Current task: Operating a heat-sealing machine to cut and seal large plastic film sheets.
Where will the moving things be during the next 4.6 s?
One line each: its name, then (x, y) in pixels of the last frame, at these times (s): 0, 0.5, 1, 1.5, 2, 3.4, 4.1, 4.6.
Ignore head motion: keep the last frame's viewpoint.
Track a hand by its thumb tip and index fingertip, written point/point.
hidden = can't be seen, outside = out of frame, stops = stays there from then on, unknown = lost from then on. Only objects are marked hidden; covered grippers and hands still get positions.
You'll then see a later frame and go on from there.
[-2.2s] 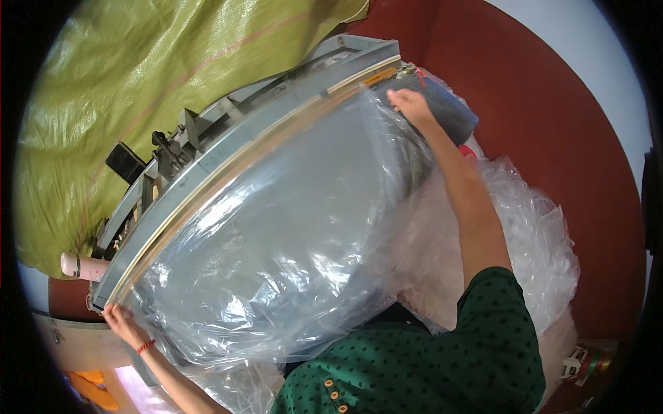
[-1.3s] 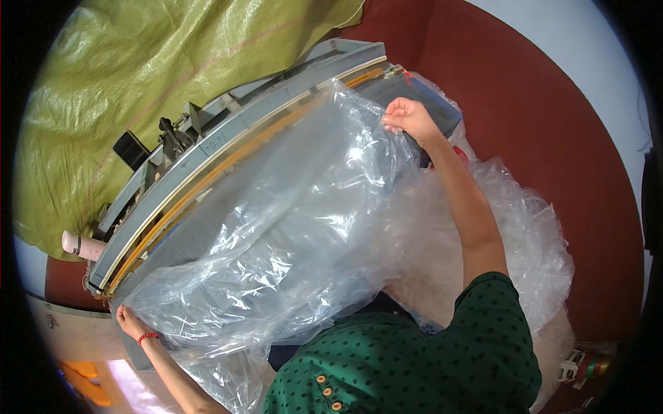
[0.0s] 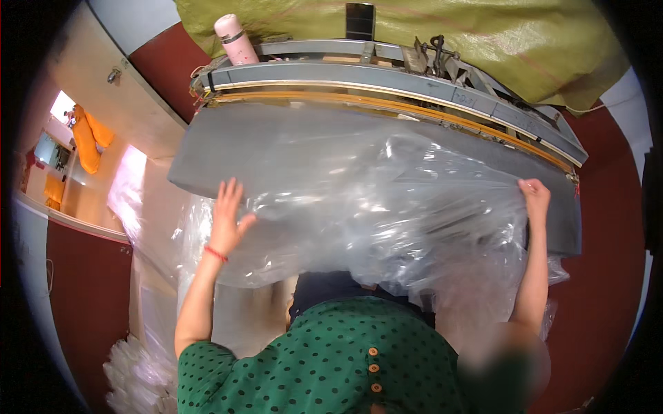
clear plastic film sheet: (383, 212) (417, 212) (421, 214) (435, 241) (436, 238) (409, 199) (396, 234) (307, 206)
left hand: (253, 214)/(245, 190) (384, 184)/(388, 164) (347, 132)/(339, 111) (411, 165)/(417, 149) (408, 131)/(404, 121) (308, 117)/(304, 118) (387, 192)/(380, 188) (118, 165)/(114, 167)
right hand: (522, 182)/(523, 186) (543, 197)/(543, 201) (548, 247)/(547, 250) (532, 301)/(530, 305) (553, 279)/(551, 282) (534, 168)/(534, 172) (418, 123)/(411, 122) (555, 172)/(553, 173)

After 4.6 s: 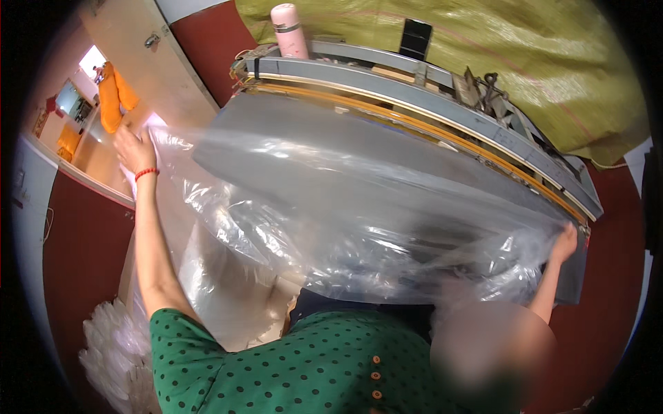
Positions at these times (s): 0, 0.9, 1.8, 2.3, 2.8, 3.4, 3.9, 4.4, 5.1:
clear plastic film sheet: (342, 217) (304, 203) (194, 261) (224, 245) (282, 192) (436, 255) (471, 254) (479, 249) (462, 240)
left hand: (144, 132)/(139, 132) (182, 123)/(191, 118) (159, 223)/(159, 222) (169, 237)/(171, 227) (171, 304)/(170, 289) (468, 211)/(482, 174) (502, 196)/(498, 195) (429, 202)/(422, 202) (320, 199)/(321, 199)
right hand: (571, 223)/(568, 224) (594, 250)/(596, 259) (243, 218)/(230, 176) (260, 127)/(269, 129) (446, 151)/(429, 145) (482, 254)/(483, 248) (532, 235)/(540, 216) (555, 248)/(554, 253) (570, 244)/(570, 247)

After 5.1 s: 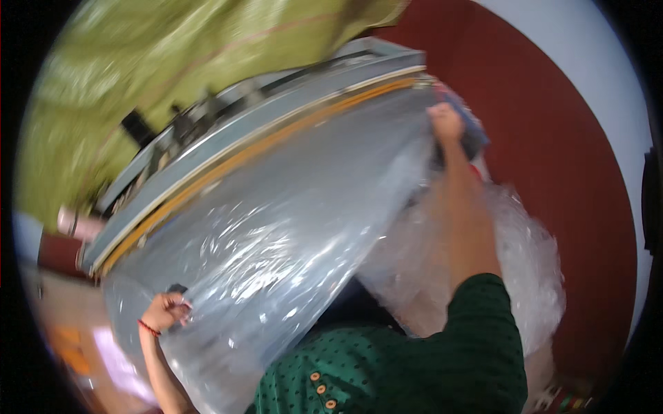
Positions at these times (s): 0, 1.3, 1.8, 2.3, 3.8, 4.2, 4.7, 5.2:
clear plastic film sheet: (295, 238) (250, 274) (253, 250) (248, 256) (244, 296) (244, 294) (247, 286) (242, 288)
left hand: (185, 312)/(186, 312) (160, 254)/(156, 255) (118, 255)/(122, 257) (115, 260)/(116, 261) (141, 296)/(127, 294) (153, 301)/(156, 297) (127, 288)/(118, 284) (139, 282)/(140, 285)
right hand: (427, 109)/(432, 111) (483, 95)/(479, 93) (387, 86)/(389, 90) (401, 84)/(401, 85) (423, 126)/(431, 129) (422, 126)/(431, 129) unknown

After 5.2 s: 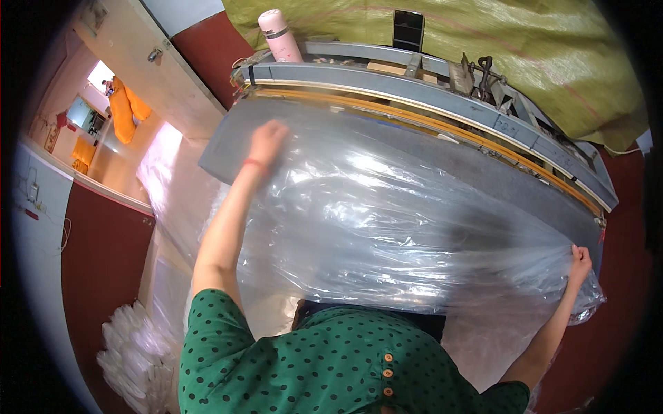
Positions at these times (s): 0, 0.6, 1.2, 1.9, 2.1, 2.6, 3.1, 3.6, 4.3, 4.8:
clear plastic film sheet: (383, 228) (384, 225) (420, 216) (426, 214) (437, 221) (423, 238) (363, 213) (345, 219) (366, 219) (371, 215)
left hand: (289, 134)/(287, 136) (298, 121)/(293, 115) (275, 96)/(277, 101) (266, 94)/(269, 94) (280, 95)/(280, 96) (360, 291)/(367, 281) (179, 182)/(181, 178) (428, 174)/(416, 119) (409, 127)/(409, 118) (415, 121)/(409, 101)
right hand: (577, 246)/(578, 254) (580, 248)/(579, 255) (580, 203)/(578, 207) (585, 203)/(585, 204) (600, 223)/(604, 225) (599, 280)/(601, 278) (500, 115)/(484, 110) (452, 168)/(462, 106) (427, 137)/(432, 126) (448, 113)/(445, 118)

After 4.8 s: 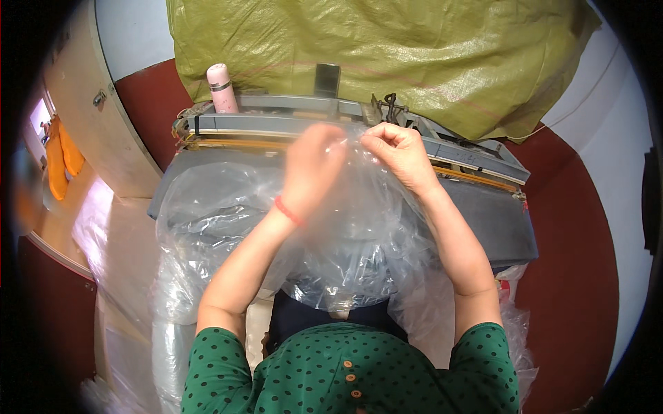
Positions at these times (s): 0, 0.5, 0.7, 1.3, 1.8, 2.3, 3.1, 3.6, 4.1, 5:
clear plastic film sheet: (321, 223) (323, 232) (320, 239) (334, 297) (285, 238) (291, 251) (390, 268) (419, 268) (384, 283) (327, 285)
left hand: (343, 148)/(338, 135) (344, 151)/(330, 156) (347, 202)/(343, 201) (196, 307)/(197, 308) (147, 137)/(156, 118) (189, 182)/(187, 173) (457, 303)/(465, 302) (457, 335)/(457, 332) (114, 263)/(118, 268) (275, 324)/(277, 310)
right hand: (366, 138)/(364, 142) (353, 156)/(348, 148) (386, 145)/(381, 144) (563, 290)/(563, 290) (533, 226)/(531, 230) (520, 226)/(521, 226) (517, 219)/(514, 225) (519, 218)/(516, 224) (513, 216)/(510, 218) (525, 219)/(523, 220)

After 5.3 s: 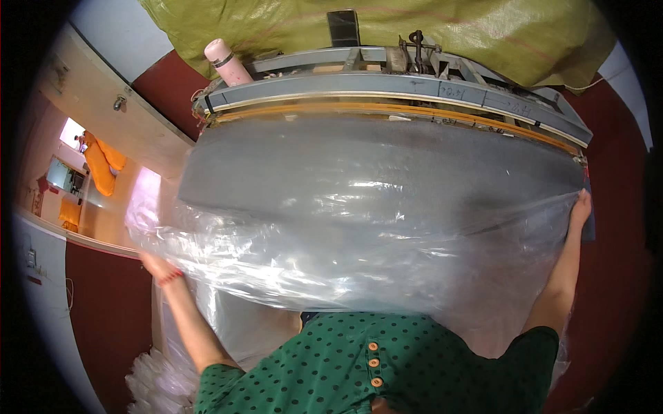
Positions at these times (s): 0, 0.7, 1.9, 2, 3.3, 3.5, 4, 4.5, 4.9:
clear plastic film sheet: (357, 238) (359, 223) (406, 205) (407, 201) (337, 205) (323, 221) (368, 247) (362, 217) (360, 208)
left hand: (136, 241)/(137, 229) (216, 193)/(208, 180) (228, 125)/(229, 128) (228, 124)/(229, 127) (228, 159)/(226, 157) (219, 186)/(217, 182) (221, 263)/(222, 260) (160, 147)/(154, 140) (202, 151)/(191, 139)
right hand: (582, 188)/(579, 191) (586, 199)/(586, 199) (572, 157)/(572, 157) (570, 154)/(570, 155) (566, 125)/(572, 116) (327, 127)/(323, 99) (555, 169)/(555, 169) (603, 222)/(602, 224) (590, 208)/(593, 211)

